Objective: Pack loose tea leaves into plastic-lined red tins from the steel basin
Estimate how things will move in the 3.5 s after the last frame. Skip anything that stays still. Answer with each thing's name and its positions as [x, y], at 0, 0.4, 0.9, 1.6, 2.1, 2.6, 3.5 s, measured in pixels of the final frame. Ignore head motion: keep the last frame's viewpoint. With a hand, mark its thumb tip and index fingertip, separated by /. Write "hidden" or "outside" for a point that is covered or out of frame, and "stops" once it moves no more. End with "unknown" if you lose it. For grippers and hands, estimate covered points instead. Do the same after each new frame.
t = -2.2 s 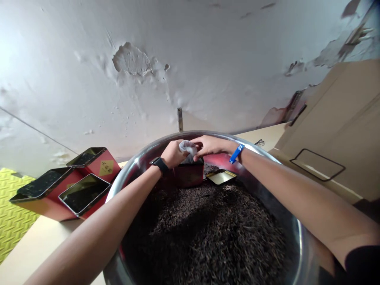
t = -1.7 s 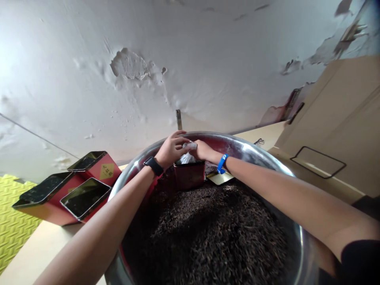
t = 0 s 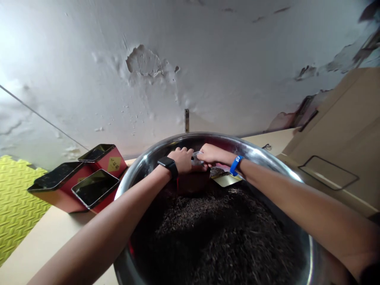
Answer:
black tin lid with gold underside: [227, 180] [227, 180] [226, 166] [224, 150] [201, 149] [190, 155] [192, 161]
clear plastic liner bag: [197, 158] [201, 162] [199, 161] [196, 160] [194, 165] hidden hidden
left hand: [200, 166]/[196, 155] [201, 159]/[198, 161] [198, 155]/[193, 160] [195, 154]/[195, 149] [185, 158]/[186, 161] [178, 146]/[181, 147] [191, 154]/[188, 158]
right hand: [198, 159]/[203, 166] [208, 151]/[211, 157] unknown

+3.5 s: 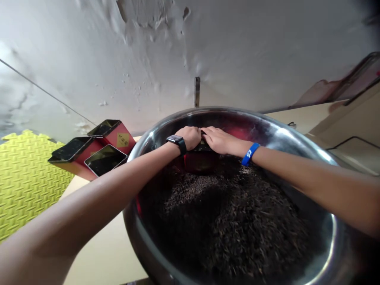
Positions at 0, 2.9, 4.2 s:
black tin lid with gold underside: [201, 141] [346, 138] [346, 138]
red tea tin: [109, 165] [191, 128] [213, 146]
black tin lid with gold emblem: [105, 160] [215, 113] [212, 133]
left hand: [201, 133]/[197, 138] [1, 31]/[26, 22] unknown
right hand: [203, 137]/[200, 132] [210, 106]/[210, 115] [217, 123]/[216, 120]

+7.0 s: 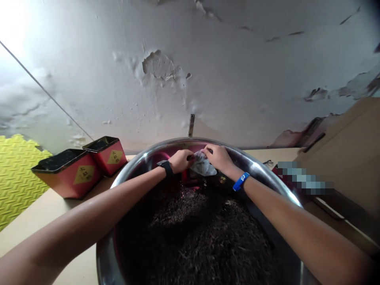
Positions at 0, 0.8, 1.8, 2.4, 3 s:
clear plastic liner bag: [202, 164] [200, 161] [196, 154] [195, 152] [193, 154]
left hand: [196, 160]/[194, 160] [182, 163]/[187, 163] [191, 158]/[190, 157] [196, 164]/[196, 163] [195, 172]/[192, 173]

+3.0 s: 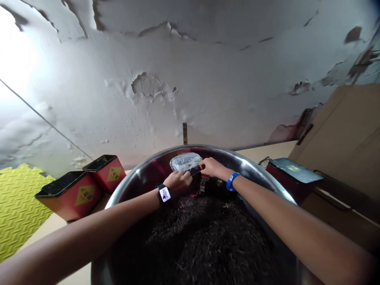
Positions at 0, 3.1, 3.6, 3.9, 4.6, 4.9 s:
clear plastic liner bag: [186, 162] [185, 176] [186, 173] stops
left hand: [189, 180]/[187, 181] [176, 167]/[183, 165] stops
right hand: [204, 172]/[203, 173] [176, 175]/[179, 175] [166, 273]/[156, 235] outside/[151, 245] outside/[158, 272] outside/[157, 275]

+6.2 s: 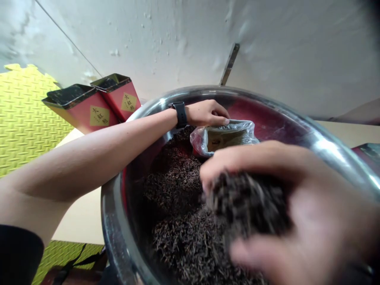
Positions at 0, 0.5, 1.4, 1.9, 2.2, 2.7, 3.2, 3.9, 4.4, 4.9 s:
clear plastic liner bag: [224, 137] [208, 140] [211, 138] [222, 133] [222, 132] [225, 135] [217, 137] [222, 134] [223, 134] [211, 139]
handful of dark tea leaves: hidden hidden hidden hidden [217, 220] [217, 184] [220, 137] hidden hidden hidden
handful of dark tea leaves: hidden hidden hidden hidden hidden hidden hidden hidden [193, 229] [233, 134]
left hand: [225, 123]/[230, 123] [224, 120]/[229, 123] [223, 118]/[226, 120] [223, 115]/[222, 117] [223, 115]/[222, 117] [226, 119]/[225, 120] [227, 119]/[226, 121] [224, 115]/[221, 122] [225, 116]/[223, 120] [227, 118]/[225, 122]

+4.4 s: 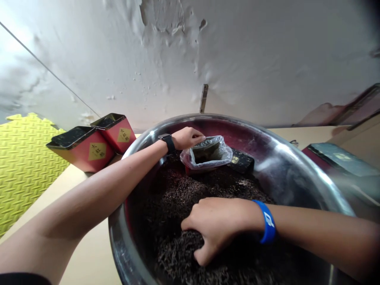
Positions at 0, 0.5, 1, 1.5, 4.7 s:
clear plastic liner bag: [207, 153] [198, 159] [206, 151] stops
handful of dark tea leaves: [191, 241] [210, 154] hidden hidden hidden
right hand: [198, 265]/[192, 237] [205, 162]/[202, 155] [192, 188]/[189, 188] [195, 197]/[198, 181] [227, 246]/[195, 243]

